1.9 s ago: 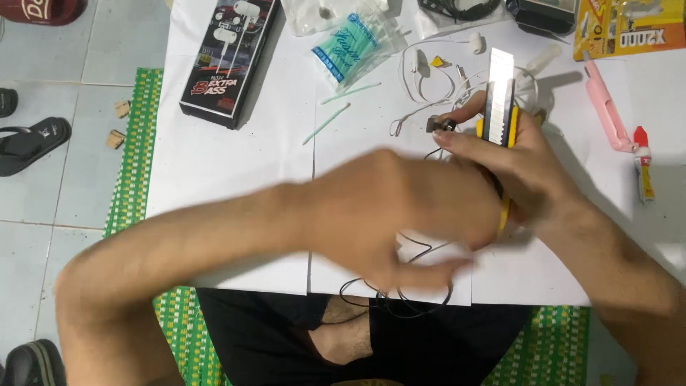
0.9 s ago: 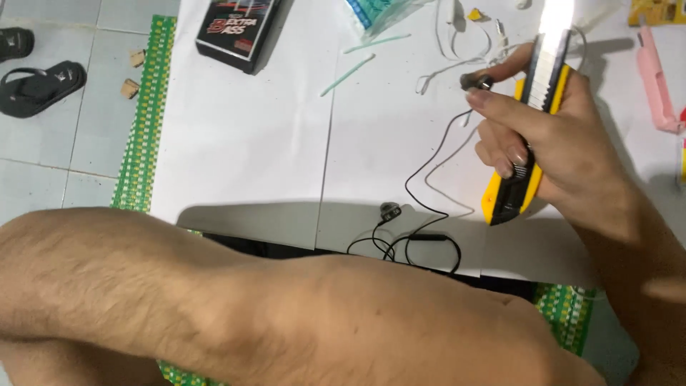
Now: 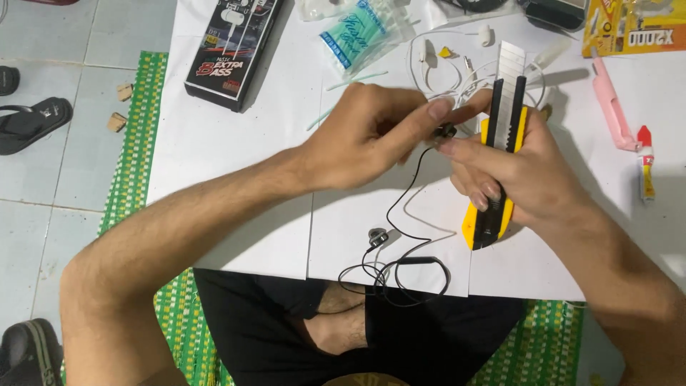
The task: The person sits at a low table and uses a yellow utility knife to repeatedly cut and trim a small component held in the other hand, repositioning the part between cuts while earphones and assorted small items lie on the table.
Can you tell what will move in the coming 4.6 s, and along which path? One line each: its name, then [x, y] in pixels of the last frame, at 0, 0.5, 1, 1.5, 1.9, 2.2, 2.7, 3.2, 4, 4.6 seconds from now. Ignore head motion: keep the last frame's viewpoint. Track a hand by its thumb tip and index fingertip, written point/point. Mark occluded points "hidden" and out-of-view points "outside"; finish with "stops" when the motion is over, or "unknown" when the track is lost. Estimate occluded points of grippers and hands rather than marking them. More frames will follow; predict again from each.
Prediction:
yellow and black utility knife: [499, 150] [491, 151] [500, 148] [501, 148] [499, 149] [499, 149] [501, 148] [501, 146] [470, 192] [468, 196]
black wired earphones: [445, 131] [439, 136] [441, 137] [442, 135] [440, 134] [439, 132] [436, 133] [434, 136] [421, 122] [423, 123]
left hand: [442, 117]/[425, 156] [423, 139]/[419, 165] [420, 164]/[438, 110] [415, 150]/[427, 140] [419, 151]/[425, 138] [425, 151]/[416, 114] [423, 149]/[417, 170] [425, 157]/[416, 173] [417, 138]/[404, 150] [419, 144]/[408, 148]
right hand: [453, 154]/[462, 105] [445, 154]/[446, 130] [452, 157]/[454, 135] [451, 157]/[452, 135] [450, 155]/[447, 137] [452, 150]/[438, 131] [448, 154]/[435, 130] [449, 150]/[443, 136] [434, 181]/[430, 187] [436, 179]/[434, 189]

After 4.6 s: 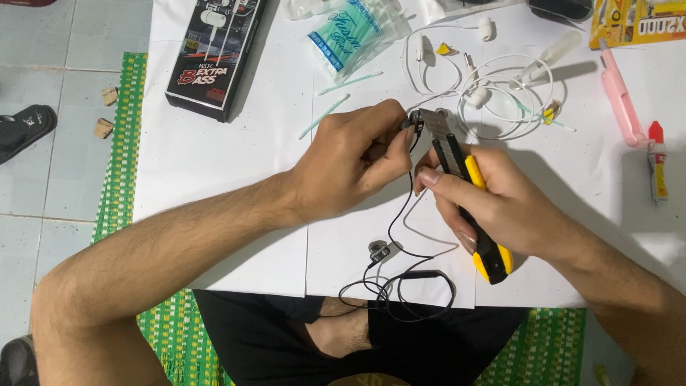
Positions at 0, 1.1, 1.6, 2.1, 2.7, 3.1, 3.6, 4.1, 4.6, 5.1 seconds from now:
yellow and black utility knife: [464, 197] [464, 208] [463, 206] [469, 212] [470, 208] [470, 210] [493, 159] [515, 154] [511, 162] [487, 184]
black wired earphones: [415, 122] [416, 132] [413, 126] [417, 137] [416, 129] [416, 128] [428, 142] [433, 152] [426, 125] [433, 131]
left hand: [411, 145]/[399, 149] [408, 157]/[398, 145] [407, 150]/[399, 136] [409, 156]/[400, 146] [407, 152]/[399, 139] [406, 153]/[397, 141] [412, 157]/[416, 148] [427, 177]/[445, 122] [409, 135]/[427, 155] [409, 126]/[417, 165]
right hand: [430, 180]/[428, 190] [424, 191]/[421, 205] [424, 186]/[423, 200] [429, 189]/[424, 210] [433, 183]/[425, 199] [432, 185]/[423, 200] [444, 165]/[433, 127] [459, 161]/[447, 138] [462, 168]/[459, 139] [450, 169]/[436, 188]

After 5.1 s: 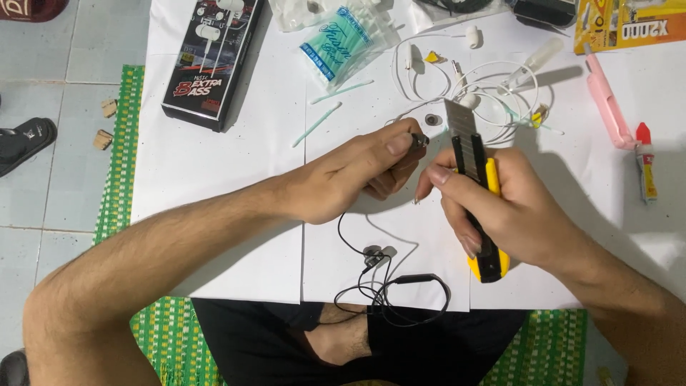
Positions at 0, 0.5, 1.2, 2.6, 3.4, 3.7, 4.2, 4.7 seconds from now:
yellow and black utility knife: [476, 191] [465, 207] [458, 214] [451, 213] [448, 222] stops
black wired earphones: [419, 140] [417, 128] [413, 133] [419, 126] [414, 135] [412, 140] [413, 129] [412, 140]
left hand: [395, 136]/[405, 173] [393, 126]/[406, 163] [405, 146]/[414, 162] [406, 125]/[407, 163] [411, 143]/[415, 160] [410, 151]/[411, 166] [403, 132]/[404, 162] [409, 150]/[413, 166]
right hand: [439, 177]/[427, 196] [428, 188]/[438, 217] [416, 195]/[423, 225] [412, 191]/[420, 219] [406, 200]/[425, 237] [409, 202]/[420, 233] [412, 197]/[424, 228] [410, 204]/[421, 232]

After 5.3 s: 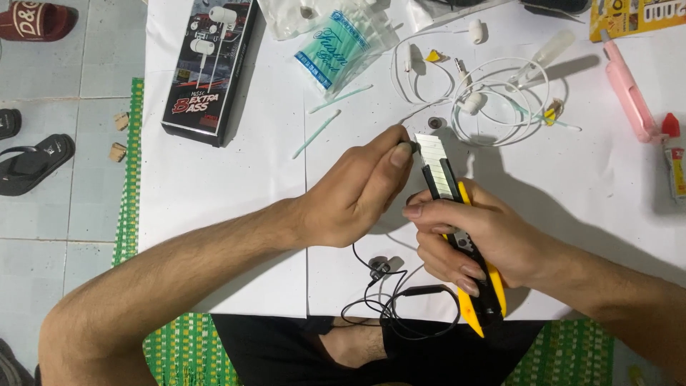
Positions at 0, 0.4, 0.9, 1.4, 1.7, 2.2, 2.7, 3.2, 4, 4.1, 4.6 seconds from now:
yellow and black utility knife: [459, 232] [459, 235] [455, 238] [462, 234] [461, 204] [472, 184] [463, 215] [463, 217] [467, 222] [465, 222] [460, 223]
black wired earphones: [412, 147] [406, 142] [405, 154] [407, 154] [395, 133] [395, 139] [403, 144] [405, 147] [407, 153] [406, 152] [403, 139]
left hand: [402, 155]/[411, 178] [396, 152]/[406, 173] [401, 166]/[405, 181] [399, 164]/[406, 180] [389, 142]/[398, 166] [385, 153]/[395, 165] [384, 148]/[403, 171] [388, 152]/[401, 174] [403, 164]/[414, 173] [404, 162]/[412, 172] [400, 153]/[413, 158]
right hand: [418, 213]/[423, 241] [421, 216]/[417, 240] [411, 223]/[417, 254] [420, 220]/[412, 240] [432, 211]/[430, 206] [439, 174]/[444, 190] [425, 202]/[457, 234] [425, 205]/[457, 235] [425, 209]/[455, 240] [424, 208]/[454, 241] [418, 203]/[459, 243]

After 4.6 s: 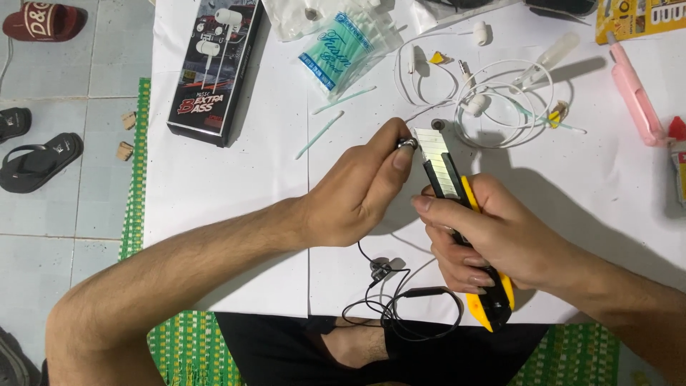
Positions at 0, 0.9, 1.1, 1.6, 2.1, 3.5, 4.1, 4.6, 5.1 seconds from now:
black wired earphones: [407, 143] [417, 135] [421, 142] [416, 142] [416, 140] [417, 142] [419, 143] [415, 150] [417, 149]
left hand: [404, 156]/[416, 161] [410, 144]/[418, 168] [410, 148]/[427, 168] [403, 153]/[421, 168] [401, 153]/[423, 162] [406, 156]/[423, 167] [408, 155]/[426, 166] [407, 157]/[418, 176] [409, 158]/[422, 175]
right hand: [422, 206]/[463, 247] [423, 193]/[449, 227] [423, 197]/[459, 239] [422, 207]/[450, 242] [427, 206]/[451, 241] [429, 207]/[458, 243] [429, 208]/[457, 243] [425, 213]/[457, 253] [421, 209]/[460, 252]

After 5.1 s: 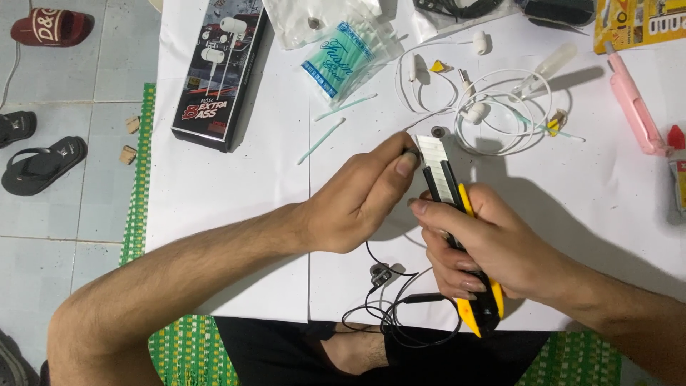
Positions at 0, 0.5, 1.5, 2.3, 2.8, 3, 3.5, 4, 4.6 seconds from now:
left hand: [405, 162]/[418, 179] [406, 161]/[415, 175] [401, 150]/[410, 178] [409, 172]/[415, 187] [402, 149]/[408, 176] [407, 160]/[417, 176] [411, 175]/[414, 190] [404, 165]/[406, 192] [388, 151]/[392, 185]

